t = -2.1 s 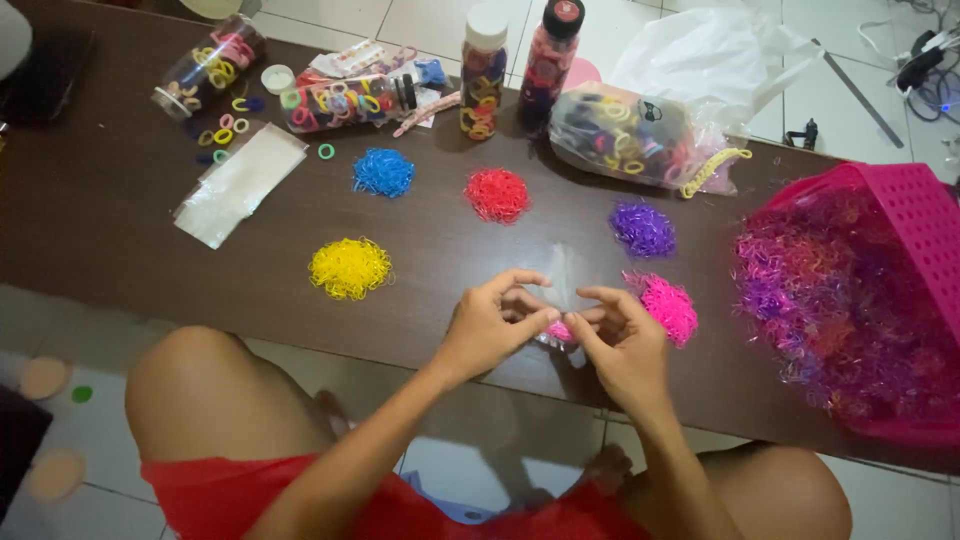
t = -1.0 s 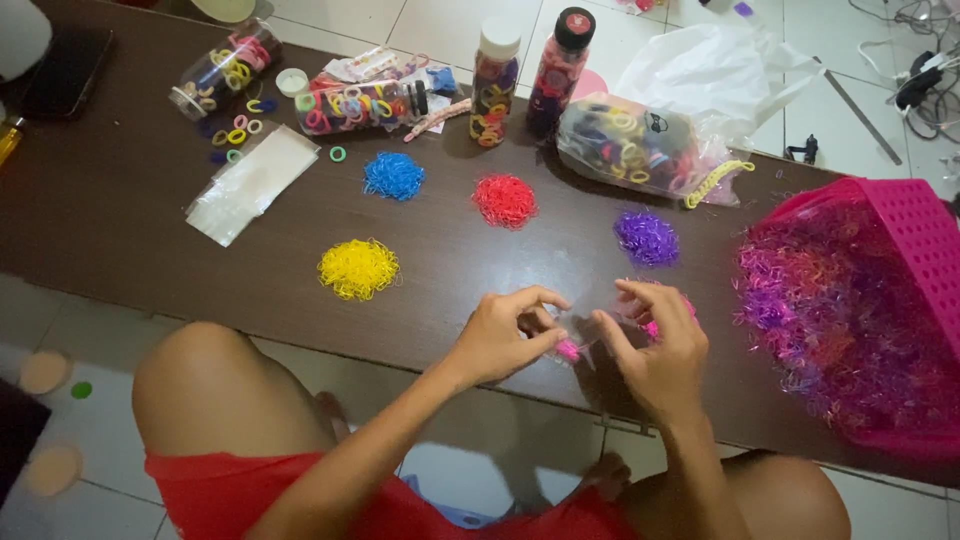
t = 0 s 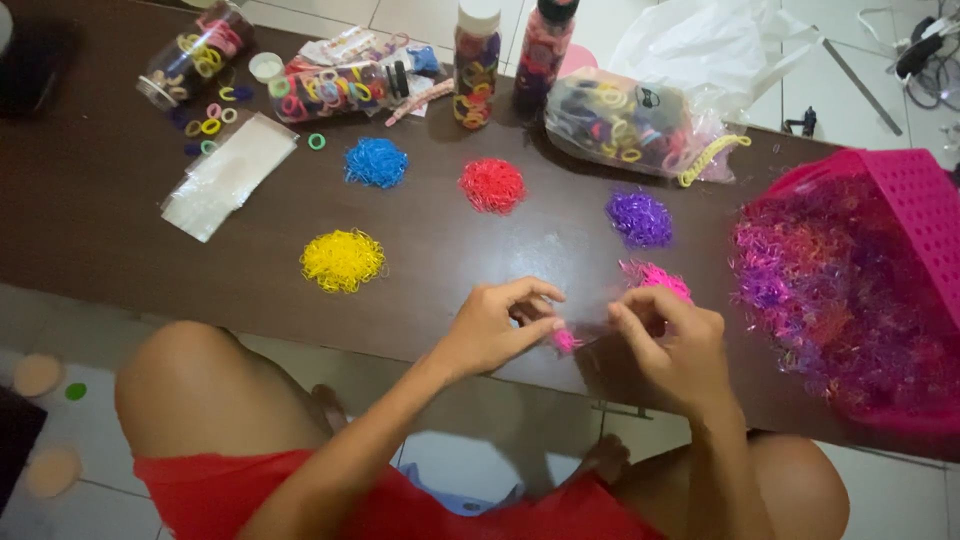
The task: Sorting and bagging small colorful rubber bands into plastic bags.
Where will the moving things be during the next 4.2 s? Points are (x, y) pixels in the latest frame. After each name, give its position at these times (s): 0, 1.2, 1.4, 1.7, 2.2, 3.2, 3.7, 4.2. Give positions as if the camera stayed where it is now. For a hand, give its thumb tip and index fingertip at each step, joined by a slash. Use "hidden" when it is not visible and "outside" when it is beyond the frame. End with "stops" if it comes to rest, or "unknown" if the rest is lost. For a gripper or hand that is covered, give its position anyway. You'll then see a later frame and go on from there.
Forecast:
small clear plastic bag with pink rubber bands: (573, 327) (537, 307) (534, 304) (534, 305) (540, 310) (532, 292) (539, 305) (533, 302)
left hand: (554, 326)/(560, 299) (550, 340)/(559, 278) (551, 339)/(555, 277) (551, 341)/(555, 278) (551, 345)/(565, 283) (549, 326)/(532, 256) (548, 341)/(553, 270) (546, 340)/(545, 262)
right hand: (611, 310)/(616, 311) (707, 296)/(712, 279) (662, 296)/(667, 286) (614, 309)/(627, 305) (646, 290)/(651, 293) (579, 287)/(583, 288) (610, 284)/(610, 287) (632, 279)/(627, 269)

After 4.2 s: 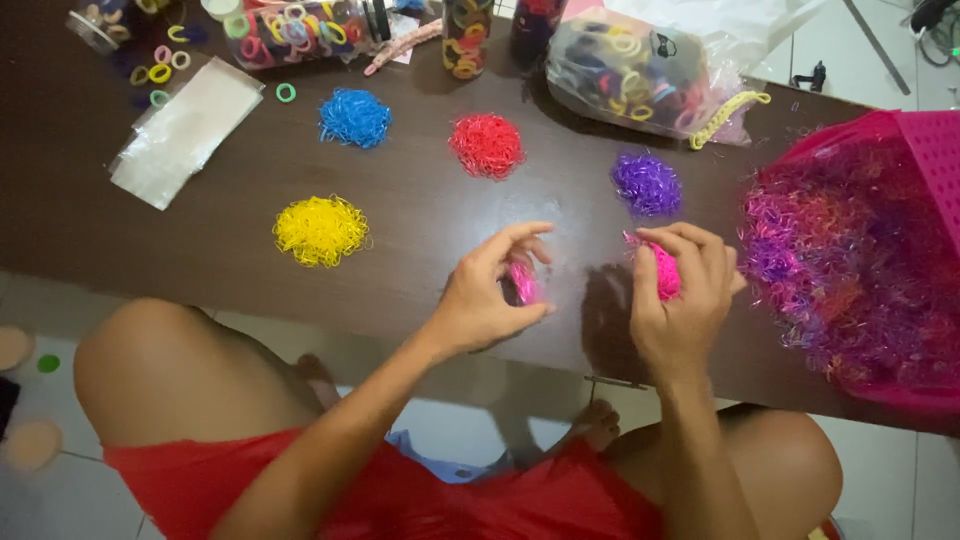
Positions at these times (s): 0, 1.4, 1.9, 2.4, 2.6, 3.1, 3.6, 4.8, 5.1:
small clear plastic bag with pink rubber bands: (534, 272) (540, 278) (559, 288) stops
left hand: (547, 312)/(548, 228) (546, 316)/(555, 241) (550, 321)/(575, 250) (544, 280)/(556, 241) (547, 285)/(560, 244) (547, 289)/(561, 250) (549, 290)/(560, 245) (545, 294)/(559, 246) (542, 273)/(555, 246)
right hand: (643, 246)/(638, 236) (639, 255)/(621, 253) (564, 313)/(568, 301) (593, 295)/(566, 295) (590, 304)/(564, 283) (578, 310)/(558, 284) (584, 305)/(557, 294) (565, 314)/(541, 280) (593, 296)/(560, 275)

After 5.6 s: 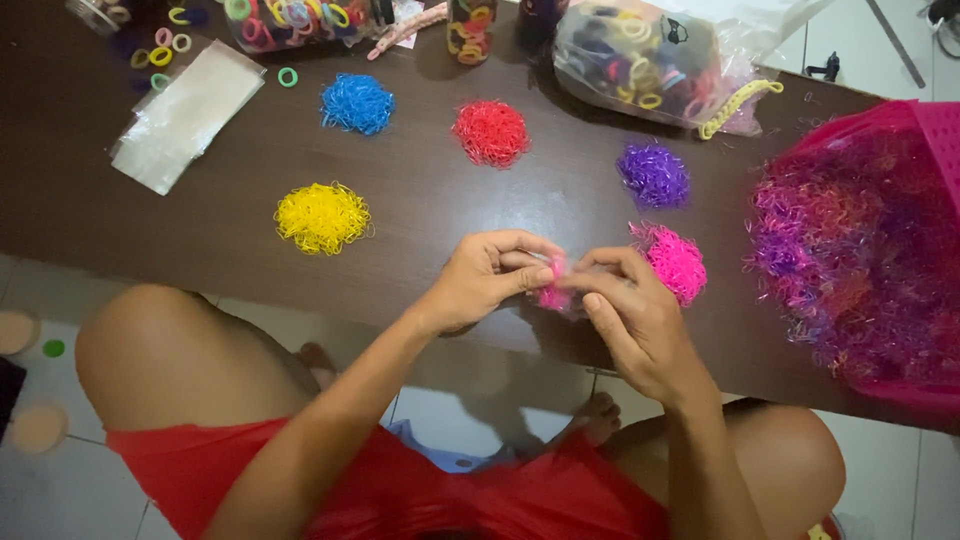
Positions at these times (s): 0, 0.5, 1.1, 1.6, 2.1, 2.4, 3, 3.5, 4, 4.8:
left hand: (551, 274)/(559, 252) (551, 270)/(559, 255) (551, 273)/(559, 263) (545, 258)/(556, 261) (551, 269)/(562, 261) (550, 267)/(560, 260) (553, 279)/(563, 265) (557, 286)/(565, 272) (556, 299)/(567, 270) (559, 309)/(570, 268)

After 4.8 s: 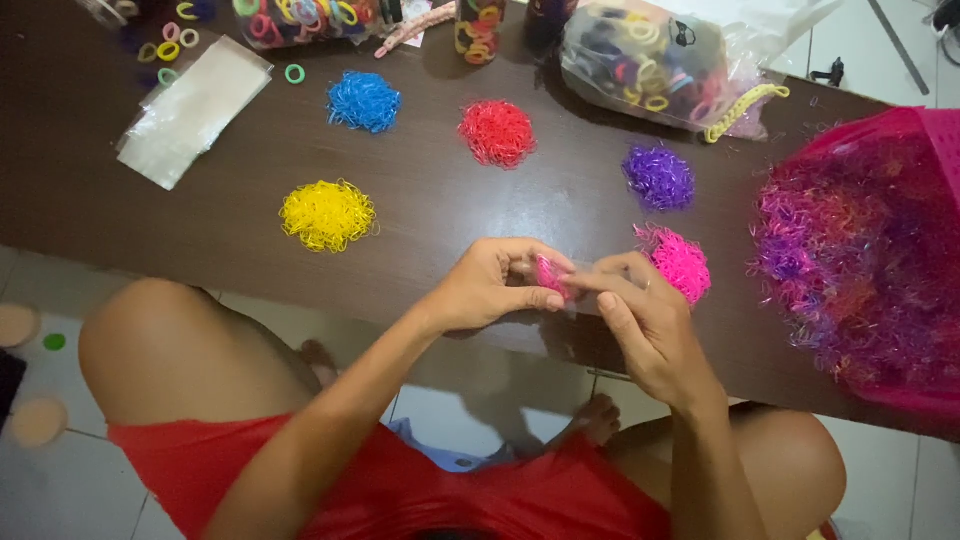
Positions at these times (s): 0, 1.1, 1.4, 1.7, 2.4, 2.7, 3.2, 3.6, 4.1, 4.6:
left hand: (562, 306)/(573, 265) (561, 304)/(573, 267) (559, 304)/(568, 267) (559, 308)/(570, 267) (563, 302)/(573, 273) (560, 285)/(565, 275) stops
right hand: (607, 294)/(570, 284) (611, 294)/(571, 276) (601, 296)/(563, 276) (593, 302)/(559, 282) (601, 298)/(559, 273) (608, 298)/(567, 278) (616, 292)/(577, 288) (600, 299)/(562, 297) (598, 300)/(559, 272) (600, 296)/(560, 264)

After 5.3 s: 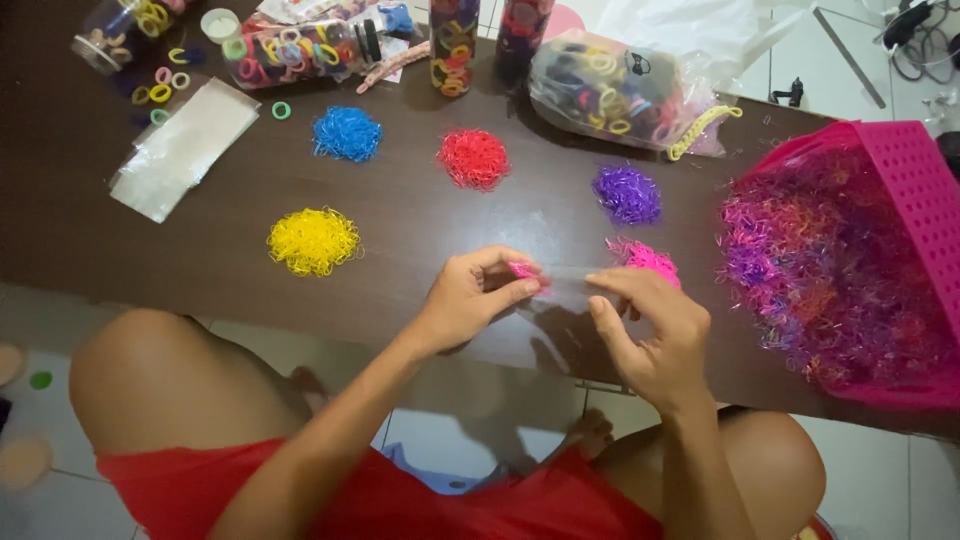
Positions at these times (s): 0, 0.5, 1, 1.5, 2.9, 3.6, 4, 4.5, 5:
small clear plastic bag with pink rubber bands: (555, 282) (548, 299) (541, 302) (533, 288) (538, 293) (519, 271) (518, 277) (530, 284) (531, 284)
left hand: (541, 290)/(542, 268) (534, 291)/(544, 281) (548, 333)/(560, 261) (535, 319)/(549, 251) (538, 323)/(550, 258) (533, 307)/(533, 237) (532, 312)/(537, 241) (531, 316)/(545, 253) (531, 318)/(547, 253)
right hand: (594, 296)/(587, 278) (589, 301)/(582, 272) (581, 323)/(574, 281) (625, 260)/(636, 242) (599, 270)/(588, 265) (613, 267)/(622, 262) (620, 265)/(621, 267) (604, 271)/(600, 266) (599, 285)/(568, 282)

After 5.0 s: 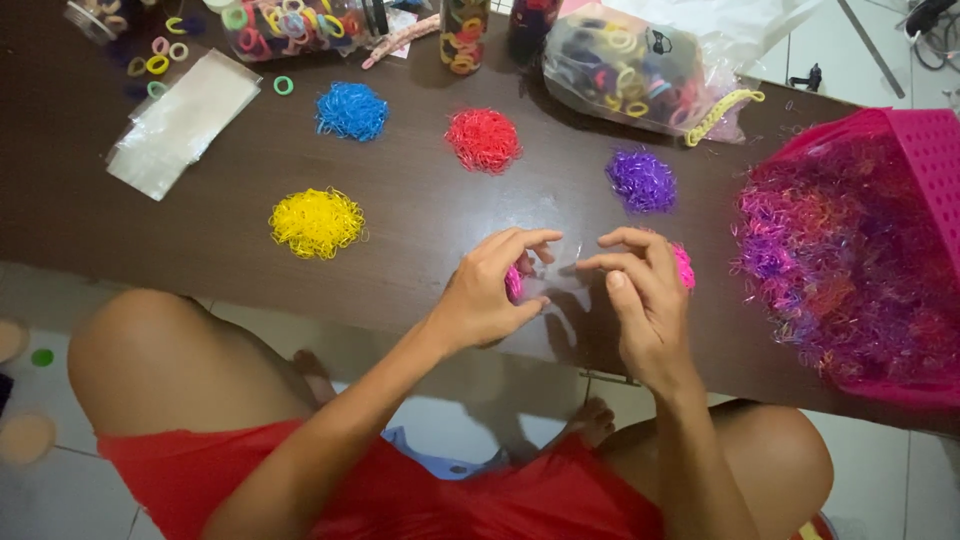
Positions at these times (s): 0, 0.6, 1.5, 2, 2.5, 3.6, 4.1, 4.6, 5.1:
small clear plastic bag with pink rubber bands: (542, 270) (525, 255) (525, 260) (529, 260) (542, 272) (525, 251) (530, 264) (546, 269) (537, 272)
left hand: (540, 305)/(560, 238) (546, 294)/(540, 218) (547, 298)/(546, 222) (549, 298)/(549, 224) (544, 309)/(562, 239) (546, 292)/(536, 210) (542, 299)/(552, 223) (543, 307)/(559, 228) (540, 306)/(555, 231)
right hand: (614, 272)/(581, 269) (647, 257)/(654, 244) (631, 241)/(639, 230) (644, 230)/(647, 233) (606, 261)/(602, 260) (644, 253)/(649, 233) (638, 228)/(640, 230) (608, 261)/(608, 254) (653, 249)/(645, 243)

